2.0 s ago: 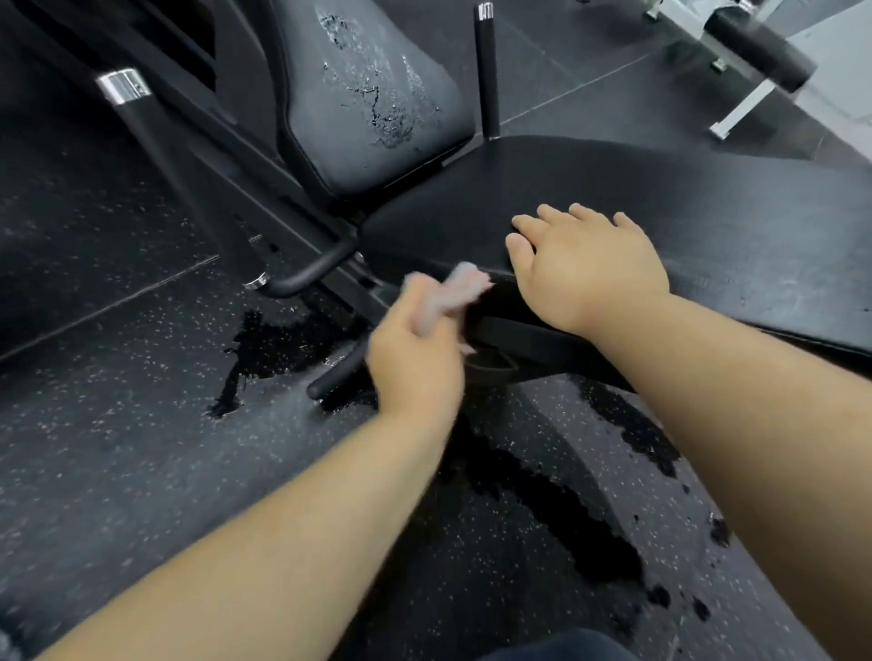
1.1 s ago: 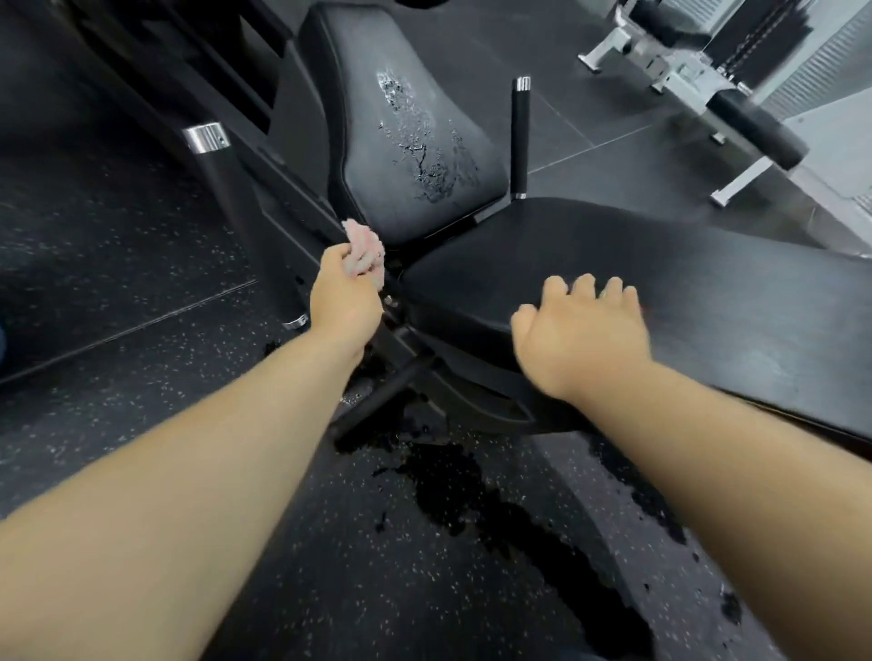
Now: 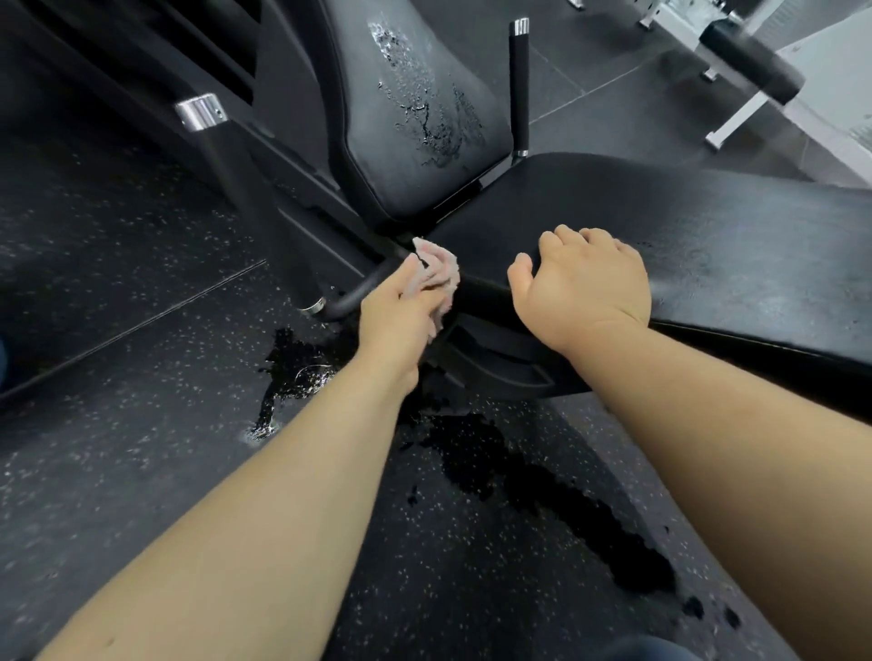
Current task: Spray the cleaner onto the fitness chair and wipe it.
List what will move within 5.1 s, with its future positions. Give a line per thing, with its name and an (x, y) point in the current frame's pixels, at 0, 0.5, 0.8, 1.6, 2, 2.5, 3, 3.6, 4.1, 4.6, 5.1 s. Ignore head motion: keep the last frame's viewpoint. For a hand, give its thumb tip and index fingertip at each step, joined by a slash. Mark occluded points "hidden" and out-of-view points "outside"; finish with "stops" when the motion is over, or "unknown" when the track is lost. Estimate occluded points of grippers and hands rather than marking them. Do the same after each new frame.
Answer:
pink striped cleaning cloth: (435, 273) (426, 279) (491, 311) (620, 383) (529, 309) (545, 356) (575, 463) outside outside outside outside
left hand: (447, 288)/(451, 278) (447, 296)/(454, 290) (502, 334)/(523, 345) (627, 389)/(638, 412) (524, 339)/(529, 280) (544, 371)/(543, 335) (575, 435)/(576, 452) (675, 655)/(673, 648) outside outside outside
right hand: (527, 253)/(552, 277) (631, 270)/(641, 283) (623, 267)/(632, 295) (635, 263)/(638, 303) (689, 249)/(689, 302) (712, 259)/(668, 297) (599, 463)/(569, 441) outside outside outside outside

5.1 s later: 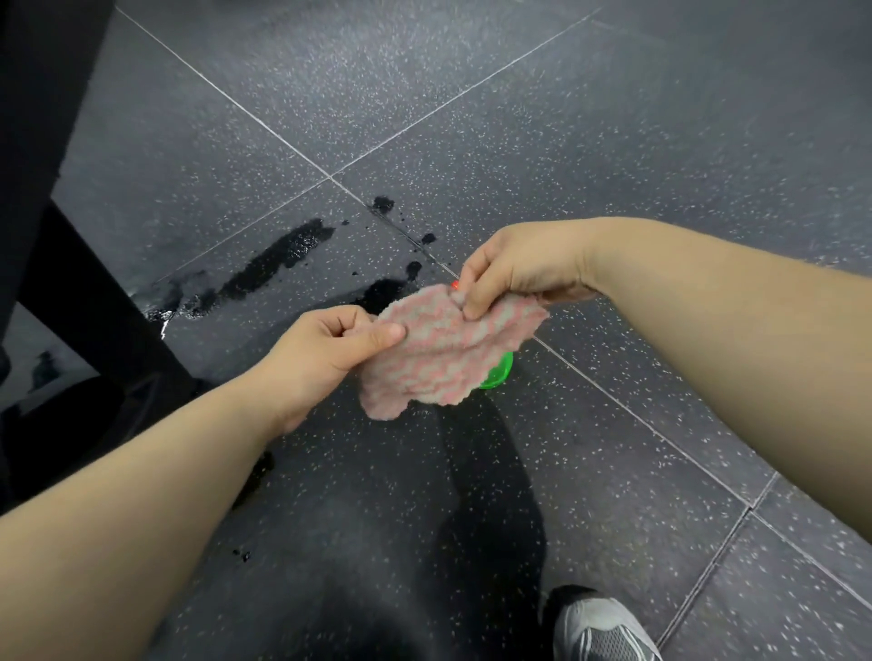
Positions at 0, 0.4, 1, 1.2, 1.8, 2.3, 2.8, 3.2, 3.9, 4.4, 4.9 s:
pink striped cleaning cloth: (439, 348) (407, 364) (421, 333) (419, 330) (412, 340) (452, 347) (445, 354) (403, 367) (341, 373) (173, 282) (27, 104)
green spray bottle: (499, 369) (499, 369) (499, 369) (499, 369) (499, 369) (499, 369) (499, 369) (499, 369) (485, 357) (379, 237) outside
left hand: (403, 334)/(379, 351) (377, 333)/(375, 350) (341, 352)/(334, 348) (354, 362)/(318, 352) (341, 315)/(349, 337) (390, 315)/(396, 303) (383, 325)/(390, 315) (390, 352)/(406, 340) (329, 358)/(336, 338) (150, 216)/(162, 199) outside
right hand: (470, 323)/(463, 314) (461, 323)/(460, 314) (494, 288)/(518, 284) (500, 276)/(503, 275) (465, 270)/(471, 287) (423, 335)/(408, 315) (427, 345)/(406, 315) (475, 319)/(447, 292) (469, 335)/(480, 325) (336, 96)/(325, 71) outside

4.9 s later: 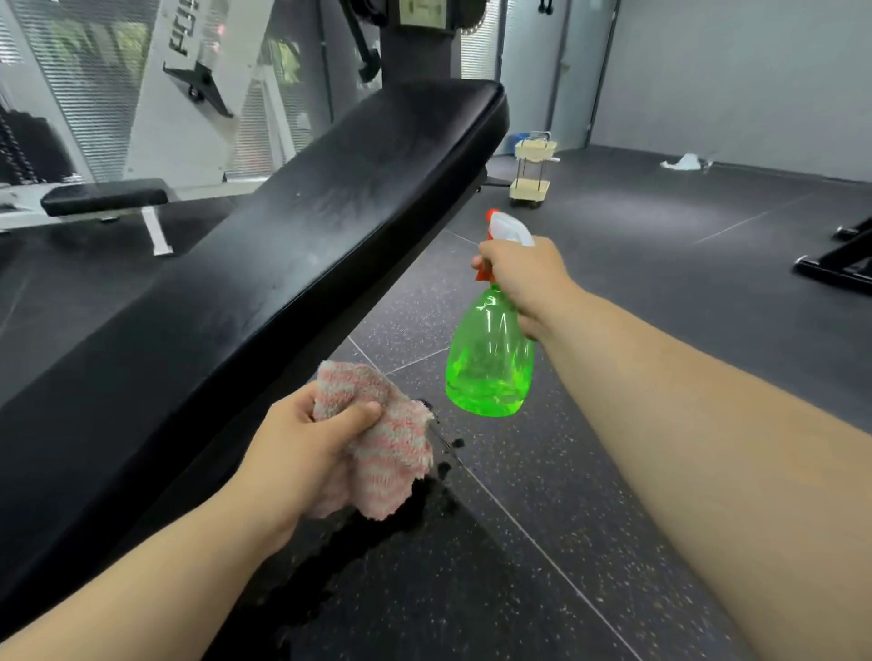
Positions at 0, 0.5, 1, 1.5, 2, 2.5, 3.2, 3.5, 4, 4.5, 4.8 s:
pink striped cleaning cloth: (375, 442) (332, 479) (260, 538) outside outside outside (448, 481) (518, 289) (474, 196) (454, 213) (478, 187)
green spray bottle: (490, 343) (479, 359) (432, 463) (313, 604) outside outside outside stops
left hand: (378, 405)/(378, 405) (338, 439)/(340, 441) (265, 493)/(270, 486) (85, 622)/(84, 624) outside outside/(235, 645) (430, 437)/(440, 427) (468, 187)/(457, 128) (454, 171)/(438, 121) (465, 167)/(438, 125) (462, 169)/(436, 124)
right hand: (480, 259)/(481, 256) (478, 264)/(476, 254) (407, 355)/(398, 341) (251, 506)/(254, 482) outside outside (450, 456)/(437, 450) (535, 269)/(528, 261) (459, 188)/(479, 152) (461, 194)/(456, 186) (484, 157)/(474, 154)

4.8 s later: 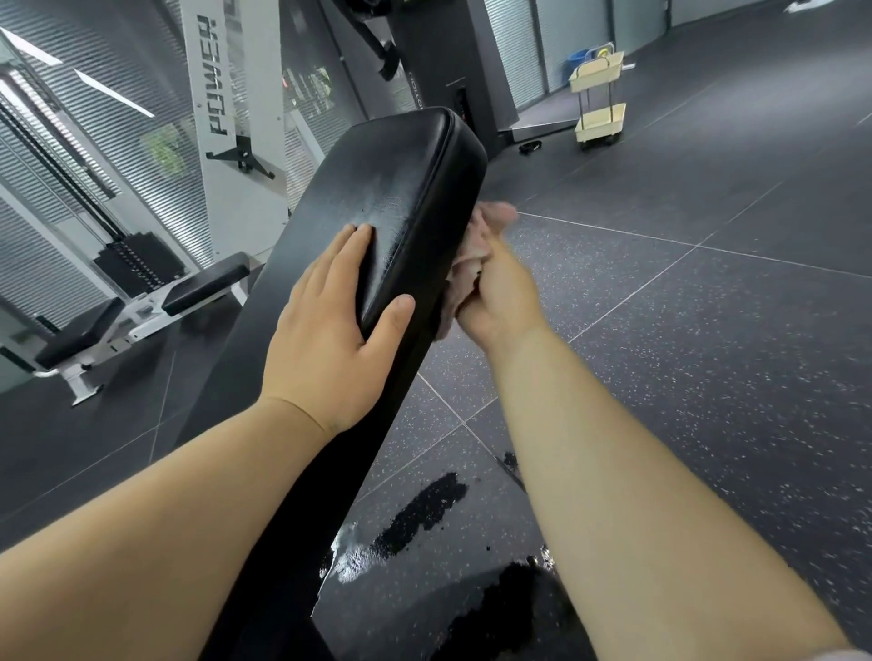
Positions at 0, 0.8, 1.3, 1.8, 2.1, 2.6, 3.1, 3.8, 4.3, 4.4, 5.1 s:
pink striped cleaning cloth: (469, 259) (447, 306) (384, 448) (373, 453) (377, 444) (328, 529) (287, 603) (303, 572) outside outside outside
left hand: (403, 294)/(360, 220) (401, 298)/(360, 222) (400, 296)/(360, 222) (380, 289)/(355, 242) (312, 473)/(267, 385) (270, 483)/(248, 411) (226, 546)/(208, 478) (136, 626)/(152, 566) outside/(128, 635) outside/(131, 635) outside
right hand: (464, 217)/(451, 214) (439, 265)/(426, 262) (371, 417)/(386, 434) (360, 425)/(369, 439) (369, 406)/(368, 404) (322, 488)/(317, 486) (283, 575)/(275, 584) (293, 552)/(287, 557) outside outside outside

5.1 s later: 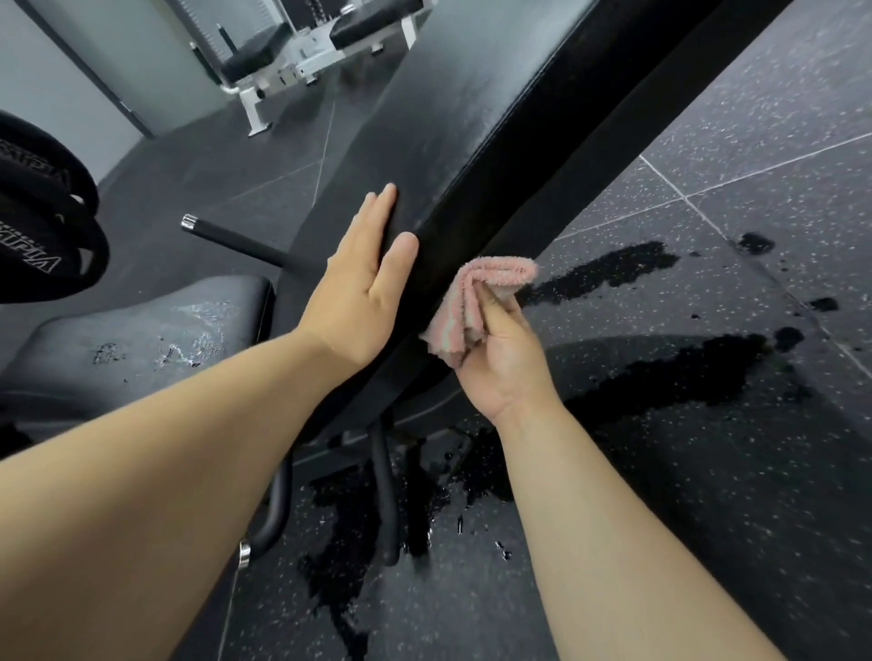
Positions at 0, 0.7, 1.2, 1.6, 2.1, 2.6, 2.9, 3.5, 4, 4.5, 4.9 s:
pink striped cleaning cloth: (469, 300) (406, 371) (364, 424) (338, 450) (421, 379) (511, 302) (572, 347) (591, 439) (480, 410) (441, 376) (445, 359)
green spray bottle: (631, 582) (631, 582) (631, 582) (631, 582) (631, 582) (631, 582) (631, 582) (647, 592) (623, 582) stops
left hand: (402, 233)/(383, 183) (297, 375)/(292, 338) (288, 382)/(287, 343) (281, 401)/(288, 367) (332, 363)/(324, 313) (468, 324)/(494, 292) (577, 352)/(551, 327) (606, 438)/(595, 422) (464, 405)/(467, 384) (413, 404)/(421, 408) (332, 356)/(314, 312)
right hand: (473, 278)/(462, 266) (396, 364)/(398, 356) (360, 416)/(361, 408) (329, 442)/(317, 438) (428, 379)/(424, 364) (508, 294)/(507, 281) (586, 340)/(547, 329) (633, 641)/(655, 515) (558, 446)/(571, 427) (443, 351)/(443, 329) (445, 351)/(446, 323)

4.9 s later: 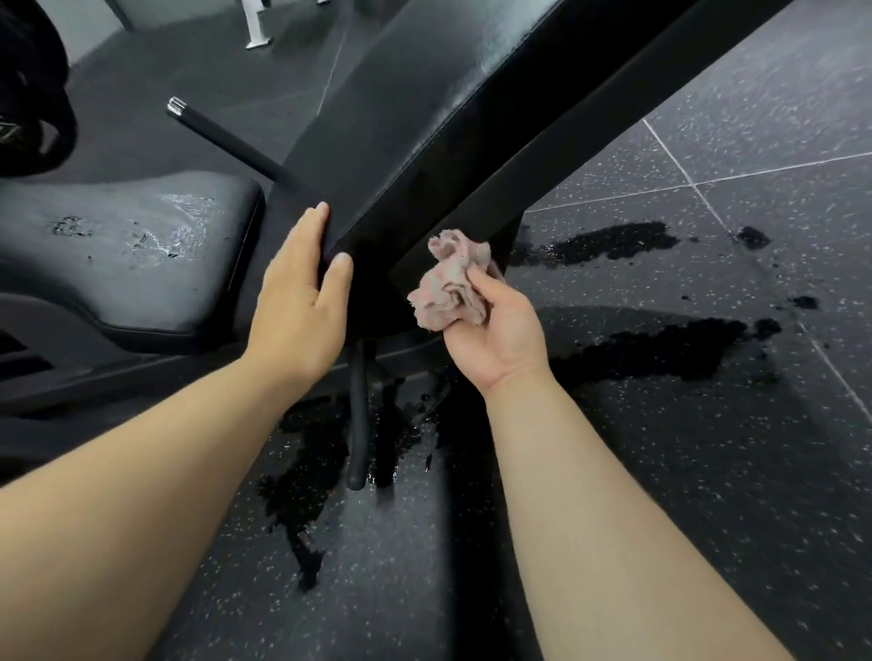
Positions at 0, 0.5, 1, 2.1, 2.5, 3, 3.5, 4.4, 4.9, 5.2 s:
pink striped cleaning cloth: (450, 281) (471, 268) (374, 333) (401, 317) (499, 234) (563, 360) (600, 405) hidden hidden hidden
left hand: (335, 252)/(319, 205) (337, 265)/(317, 205) (274, 322)/(264, 271) (277, 329)/(273, 260) (422, 231)/(428, 137) (587, 329)/(538, 313) (579, 381)/(572, 369) unknown
right hand: (453, 270)/(456, 245) (462, 246)/(467, 225) (362, 323)/(365, 306) (383, 290)/(394, 281) (499, 184)/(495, 184) (625, 288)/(540, 319) (570, 517)/(608, 446) unknown

